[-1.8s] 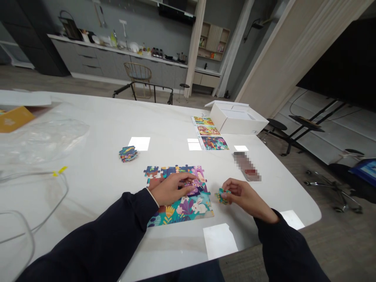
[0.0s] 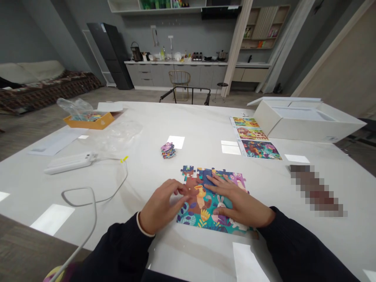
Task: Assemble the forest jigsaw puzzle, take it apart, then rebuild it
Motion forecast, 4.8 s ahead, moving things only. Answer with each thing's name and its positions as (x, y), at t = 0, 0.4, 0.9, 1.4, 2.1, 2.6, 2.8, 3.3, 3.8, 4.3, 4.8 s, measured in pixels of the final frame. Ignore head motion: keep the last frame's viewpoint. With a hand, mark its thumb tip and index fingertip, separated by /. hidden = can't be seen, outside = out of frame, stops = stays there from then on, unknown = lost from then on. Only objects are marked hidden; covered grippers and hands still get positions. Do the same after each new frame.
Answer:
blue leaf corner puzzle piece: (186, 215) (186, 215) (188, 214) (188, 207) (168, 146) (170, 148) (170, 148) (170, 148) hidden hidden hidden
yellow flower puzzle piece: (204, 218) (204, 218) (204, 218) (204, 218) (204, 218) (202, 221) (202, 219) (193, 197) (169, 147) stops
left hand: (185, 196)/(186, 194) (184, 225)/(183, 211) (185, 223)/(185, 217) (180, 213)/(188, 215) (167, 148)/(168, 148) (208, 242)/(211, 219) (205, 232)/(207, 219) (190, 193)/(198, 191) (167, 153)/(172, 149) (227, 237)/(224, 221) (219, 224)/(227, 227)
right hand: (213, 214)/(204, 185) (201, 236)/(189, 198) (194, 235)/(187, 202) (194, 234)/(188, 201) (197, 217)/(193, 194) (209, 209)/(200, 190) (208, 210)/(200, 191) (208, 210)/(201, 189) (212, 206)/(207, 187) (220, 209)/(212, 182) (221, 209)/(213, 182)

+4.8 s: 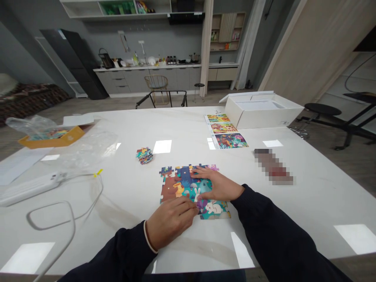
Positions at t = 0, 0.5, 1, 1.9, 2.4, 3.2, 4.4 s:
purple flower puzzle piece: (194, 208) (183, 202) (143, 153) (143, 153) hidden hidden hidden
white rabbit puzzle piece: (210, 208) (210, 208) (210, 208) (209, 210) (145, 153) (143, 150) hidden
teal and white edge puzzle piece: (223, 209) (223, 209) (223, 209) (223, 209) (223, 209) (222, 210) (146, 153)
left hand: (194, 213)/(200, 214) (188, 204)/(194, 205) (141, 153)/(143, 152) (211, 220)/(211, 212) (144, 154)/(146, 151) (224, 222)/(223, 207) (149, 152)/(150, 148)
right hand: (197, 200)/(189, 177) (201, 201)/(190, 181) (200, 200)/(191, 186) (204, 196)/(194, 177) (199, 189)/(195, 172) (208, 187)/(199, 169) (203, 187)/(200, 168)

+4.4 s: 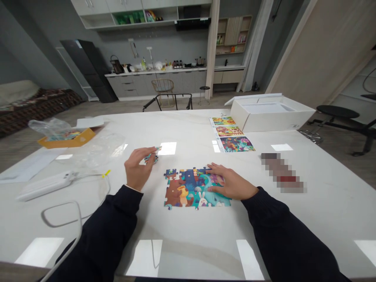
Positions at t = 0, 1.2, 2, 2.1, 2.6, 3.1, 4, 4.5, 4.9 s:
forest jigsaw puzzle: (196, 189) (188, 186) (190, 185) stops
bunch of puzzle pieces with dark blue top: hidden (170, 176) (171, 183) (171, 184) (171, 182) (168, 178) (168, 177) (175, 184) (169, 175)
left hand: (154, 154)/(156, 151) (174, 181)/(175, 165) (174, 192)/(177, 180) (172, 191)/(176, 181) (174, 190)/(172, 179) (171, 180)/(171, 175) (174, 182)/(170, 177) (177, 193)/(177, 184) (176, 180)/(177, 174)
right hand: (208, 191)/(204, 172) (201, 196)/(198, 170) (211, 174)/(210, 165) (208, 177)/(206, 165) (196, 202)/(184, 188) (193, 206)/(180, 194) (184, 195)/(181, 183) (186, 184)/(187, 186) (182, 193)/(181, 183)

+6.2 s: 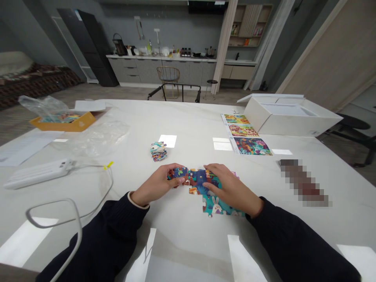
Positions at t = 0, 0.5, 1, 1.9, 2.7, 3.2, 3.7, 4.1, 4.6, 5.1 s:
bunch of puzzle pieces with dark blue top: (179, 175) (180, 175) (184, 171) (181, 175) (185, 174) (196, 174) (197, 174) (195, 178) stops
left hand: (188, 179)/(187, 175) (189, 180)/(187, 176) (195, 175)/(193, 167) (191, 177)/(186, 178) (194, 178)/(193, 170) (205, 180)/(200, 176) (207, 178)/(205, 166) (206, 181)/(203, 175) stops
right hand: (205, 184)/(201, 169) (196, 179)/(197, 172) (198, 170)/(202, 159) (193, 186)/(197, 177) (209, 179)/(212, 172) (208, 171)/(208, 169) (207, 183)/(207, 174) (209, 183)/(205, 176) (207, 186)/(204, 184) (208, 178)/(209, 182)

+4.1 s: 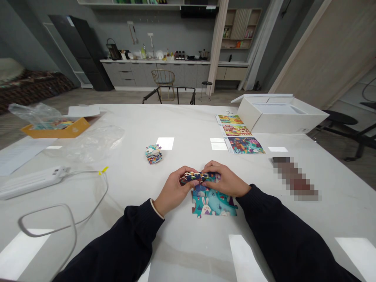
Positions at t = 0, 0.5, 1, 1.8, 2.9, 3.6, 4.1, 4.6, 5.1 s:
bunch of puzzle pieces with dark blue top: (190, 179) (189, 176) (189, 178) (185, 170) (189, 176) (190, 175) stops
left hand: (201, 181)/(198, 176) (200, 178)/(195, 176) (199, 180)/(195, 177) (194, 172)/(187, 156) (197, 177)/(195, 168) (197, 176)/(196, 168) (199, 180)/(193, 171) (196, 176)/(191, 167) (197, 177)/(194, 172)
right hand: (204, 183)/(200, 177) (203, 187)/(199, 184) (203, 179)/(204, 182) (198, 186)/(205, 185) (213, 183)/(215, 176) (198, 193)/(204, 184) (203, 184)/(200, 181) (203, 181)/(200, 181) (202, 176)/(202, 175)

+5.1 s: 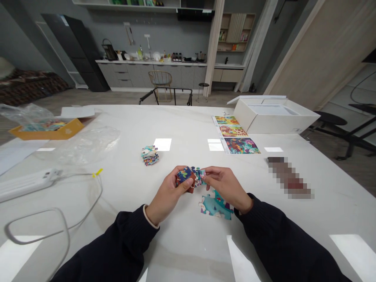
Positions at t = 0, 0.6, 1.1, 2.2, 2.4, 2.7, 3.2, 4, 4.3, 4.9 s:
forest jigsaw puzzle: (216, 204) (213, 203) (217, 196) (220, 201) (220, 201) (220, 201) (220, 199) hidden hidden hidden
bunch of puzzle pieces with dark blue top: (188, 176) (182, 174) (191, 185) (190, 183) (190, 185) (191, 184) (189, 179) (194, 185) (188, 177) (191, 183)
pink puzzle piece: hidden (220, 176) (220, 176) (216, 175) (204, 180) (205, 183) hidden hidden hidden hidden
teal puzzle piece: hidden hidden hidden (221, 207) (221, 207) (221, 207) (220, 206) (206, 202) (206, 200) (208, 180)
left hand: (193, 178)/(190, 173) (189, 172)/(186, 166) (201, 187)/(197, 188) (197, 183)/(196, 183) (198, 185)/(197, 179) (197, 183)/(195, 171) (194, 180)/(193, 167) (203, 190)/(199, 181) (193, 179)/(191, 168) (196, 185)/(194, 178)
right hand: (198, 177)/(198, 176) (212, 218)/(211, 200) (208, 202)/(208, 189) (216, 171)/(219, 169) (206, 179)/(208, 176) (207, 178)/(203, 174) (222, 200)/(221, 186) (207, 182)/(209, 175) (209, 214)/(206, 193) (209, 179)/(210, 177)

